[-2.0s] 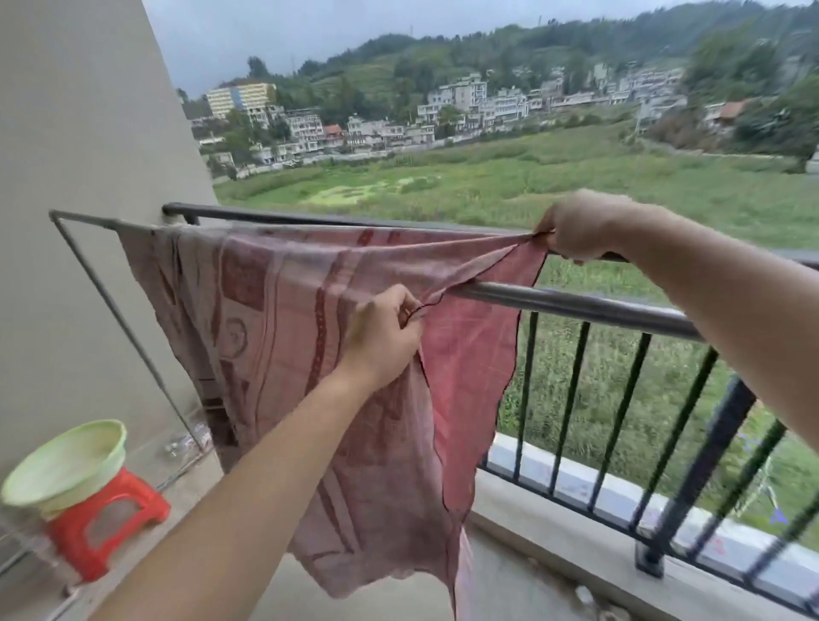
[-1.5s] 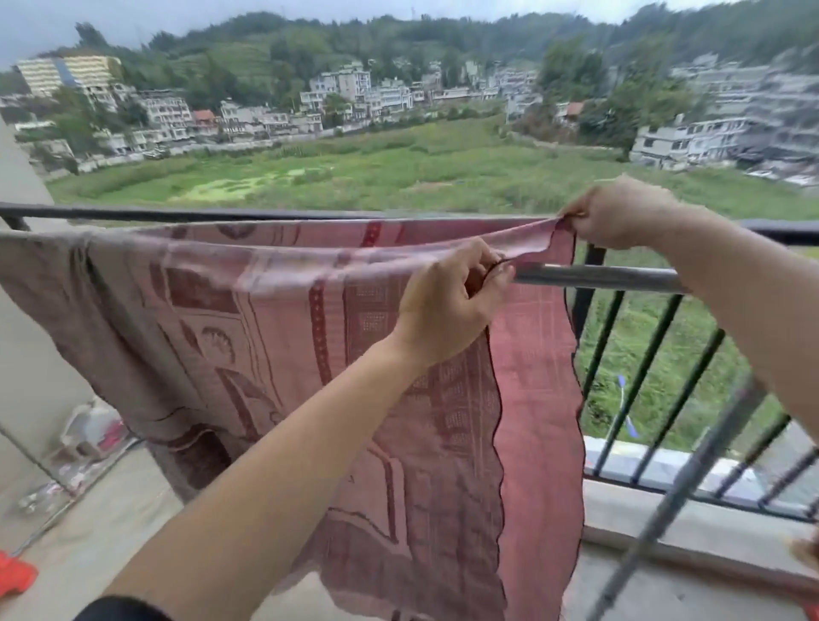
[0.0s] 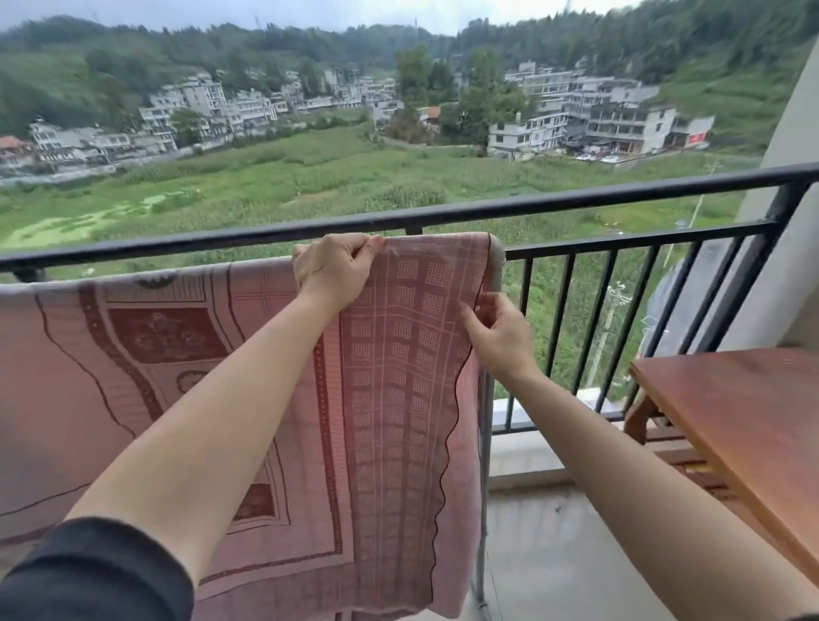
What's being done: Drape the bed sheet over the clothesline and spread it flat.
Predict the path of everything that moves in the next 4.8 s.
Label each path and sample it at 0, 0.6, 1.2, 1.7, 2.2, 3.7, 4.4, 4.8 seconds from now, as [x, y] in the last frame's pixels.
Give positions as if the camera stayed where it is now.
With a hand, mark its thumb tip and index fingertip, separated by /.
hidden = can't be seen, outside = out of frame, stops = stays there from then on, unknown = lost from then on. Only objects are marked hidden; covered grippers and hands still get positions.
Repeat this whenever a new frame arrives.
pink patterned bed sheet: [166, 397] [127, 401] [139, 397] [115, 410] [65, 404] outside outside outside
left hand: [376, 231]/[381, 242] [364, 216]/[343, 262] [364, 242]/[350, 253] [324, 248]/[308, 265] [191, 282]/[183, 268] outside outside outside
right hand: [457, 303]/[467, 306] [488, 242]/[479, 257] [497, 294]/[493, 315] [450, 247]/[466, 214] [426, 239]/[448, 254] outside outside outside

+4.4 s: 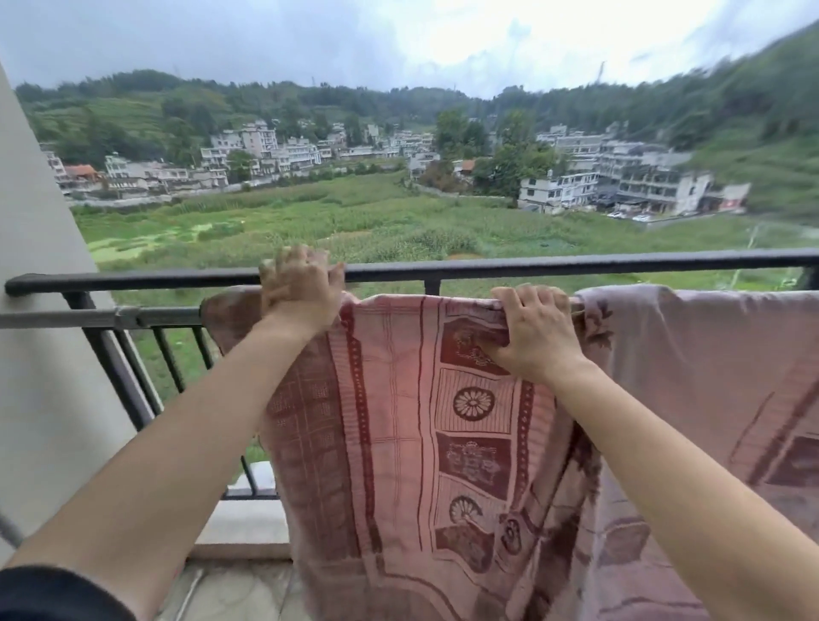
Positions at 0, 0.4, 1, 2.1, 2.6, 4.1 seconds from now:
pink patterned bed sheet: [563, 448] [603, 445] [574, 435] [556, 440] [542, 444] [454, 444]
left hand: [337, 268]/[318, 266] [488, 295]/[483, 293] [203, 297]/[190, 301] [460, 267]/[450, 266] [448, 274]/[441, 283] [190, 304]/[204, 294]
right hand: [480, 345]/[498, 297] [613, 296]/[619, 286] [682, 292]/[683, 296] [653, 286]/[664, 278] [688, 292]/[690, 296] [492, 311]/[487, 290]

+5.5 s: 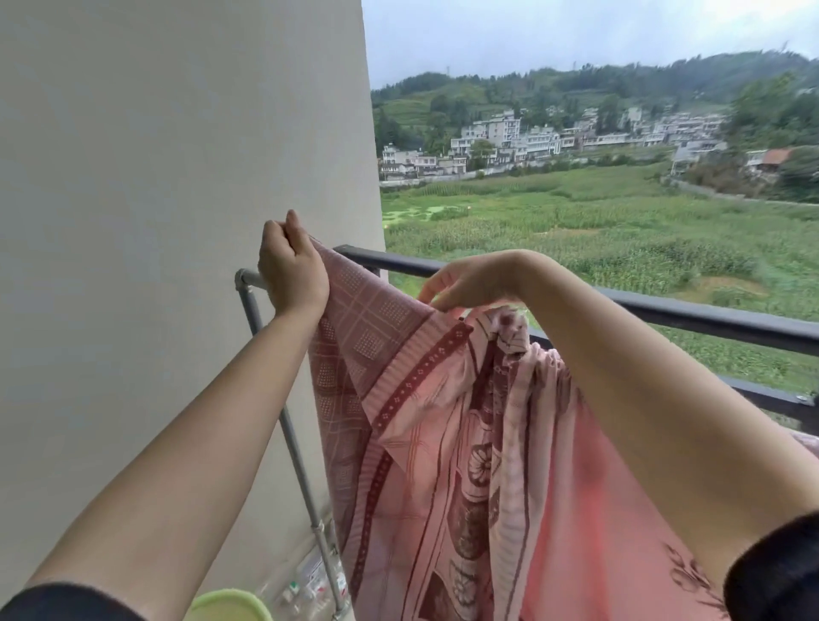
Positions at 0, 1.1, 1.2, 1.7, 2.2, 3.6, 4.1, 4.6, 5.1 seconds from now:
pink patterned bed sheet: [550, 474] [357, 412] [358, 412] [349, 419] [353, 415] [399, 456] [382, 461] [461, 517] outside
left hand: [286, 215]/[298, 239] [245, 246]/[247, 258] [254, 241]/[256, 252] [269, 244]/[268, 254] [240, 259]/[245, 269] [255, 273]/[265, 270] [272, 272]/[271, 250] [366, 335]/[350, 290] [423, 399]/[416, 386]
right hand: [419, 320]/[412, 322] [260, 286]/[298, 284] [270, 282]/[308, 295] [290, 271]/[315, 258] [289, 274]/[322, 281] [335, 350]/[342, 312] [403, 343]/[431, 303] [544, 446]/[567, 456] [566, 494]/[599, 511]

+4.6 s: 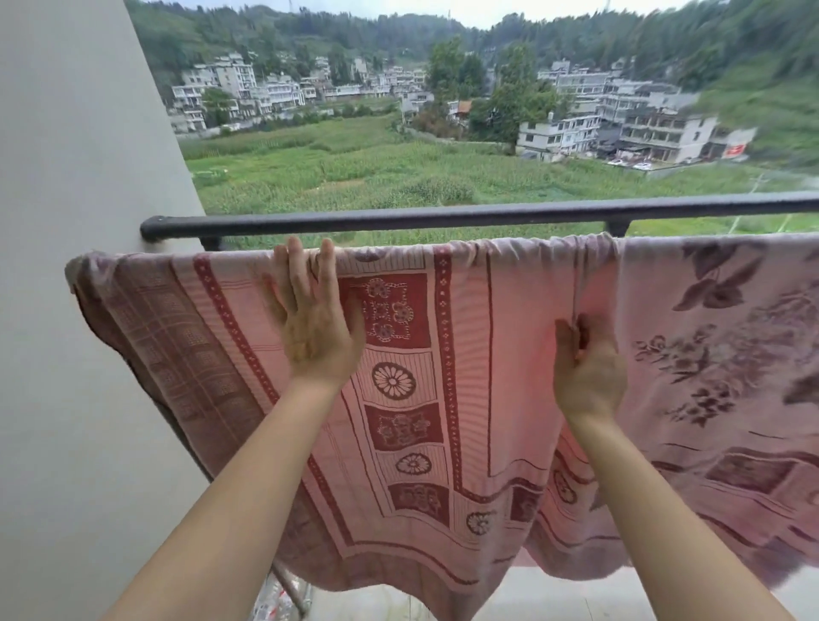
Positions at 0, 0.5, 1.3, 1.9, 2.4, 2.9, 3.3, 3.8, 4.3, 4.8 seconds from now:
pink patterned bed sheet: [537, 403] [714, 423] [611, 409] [435, 408] [437, 411] [591, 404] [789, 418] outside outside outside
left hand: [350, 291]/[320, 242] [465, 324]/[439, 319] [312, 264]/[288, 245] [88, 255]/[100, 267] [75, 234]/[80, 247] [446, 232]/[422, 251] [696, 268]/[650, 235] [699, 239]/[672, 219] [779, 279]/[790, 231] outside
right hand: [564, 321]/[573, 323] [617, 339]/[619, 346] [584, 247]/[599, 215] [265, 261]/[295, 249] [276, 262]/[316, 257] [573, 265]/[592, 230] outside outside outside outside

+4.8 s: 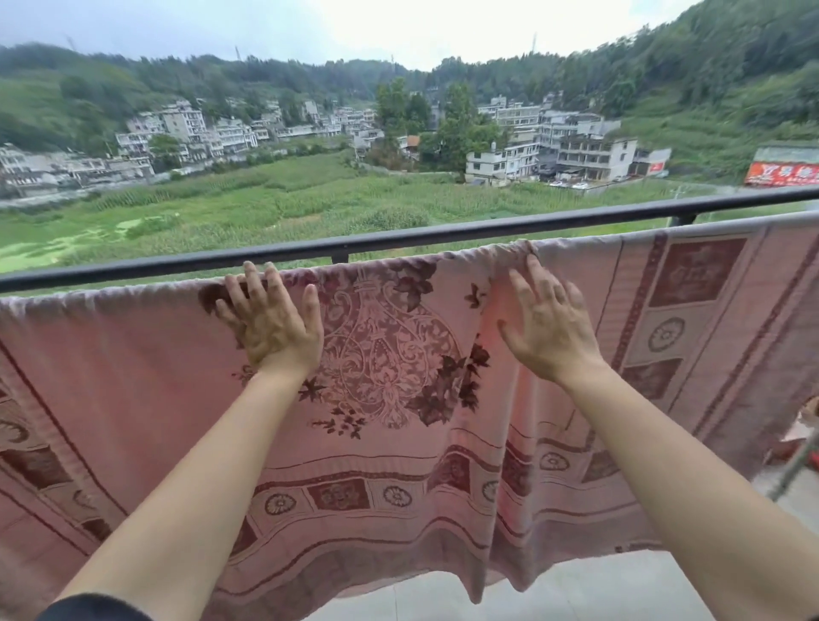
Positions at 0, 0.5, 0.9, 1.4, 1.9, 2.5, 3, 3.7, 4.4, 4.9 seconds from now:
pink patterned bed sheet: [390, 403] [502, 387] [606, 363] [706, 340] [792, 316] outside outside outside outside [815, 338]
left hand: [310, 287]/[268, 268] [576, 257]/[552, 227] [710, 236]/[667, 220] outside outside outside outside outside outside outside
right hand: [501, 322]/[515, 270] [659, 258]/[678, 219] [785, 242]/[792, 213] outside outside outside outside outside outside outside

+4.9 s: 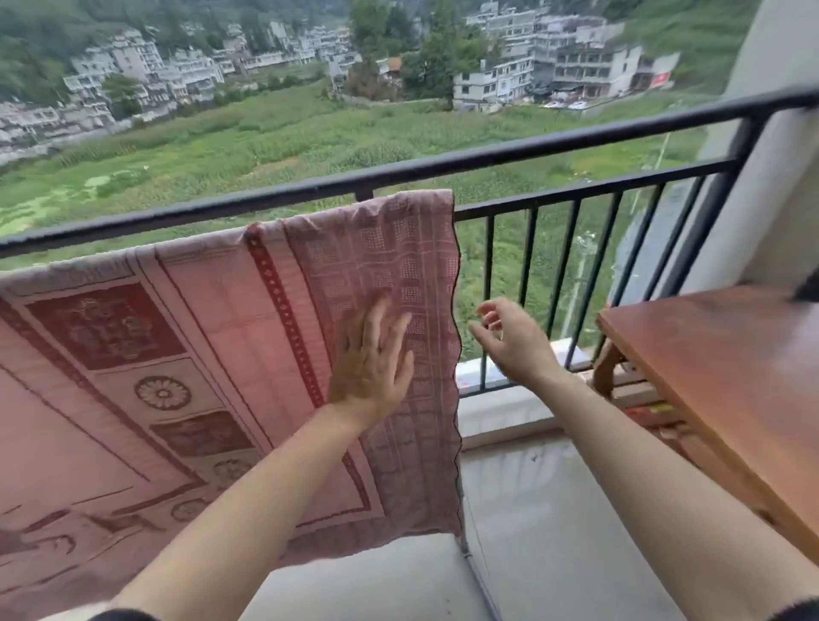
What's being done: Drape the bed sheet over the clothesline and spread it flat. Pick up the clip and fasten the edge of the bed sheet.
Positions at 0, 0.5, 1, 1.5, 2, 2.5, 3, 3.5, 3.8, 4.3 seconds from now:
pink patterned bed sheet: [224, 403] [370, 363] [370, 363] [370, 363] [370, 363] [370, 363] [370, 363] [257, 356] [242, 360] [274, 342]
white plastic clip: hidden outside outside outside outside [802, 383] [604, 299] [499, 288] [497, 292] [511, 299]
left hand: [409, 349]/[402, 312] [610, 486]/[615, 443] outside outside [777, 445]/[770, 440] [727, 365]/[705, 344] [550, 342]/[520, 330] [496, 329]/[481, 299] [448, 323]/[438, 284] [440, 287]/[452, 294]
right hand: [468, 326]/[478, 315] [736, 552]/[811, 531] outside outside outside [797, 387]/[791, 377] [598, 300]/[605, 289] [494, 286]/[503, 277] [496, 289]/[495, 287] [518, 307]/[512, 298]

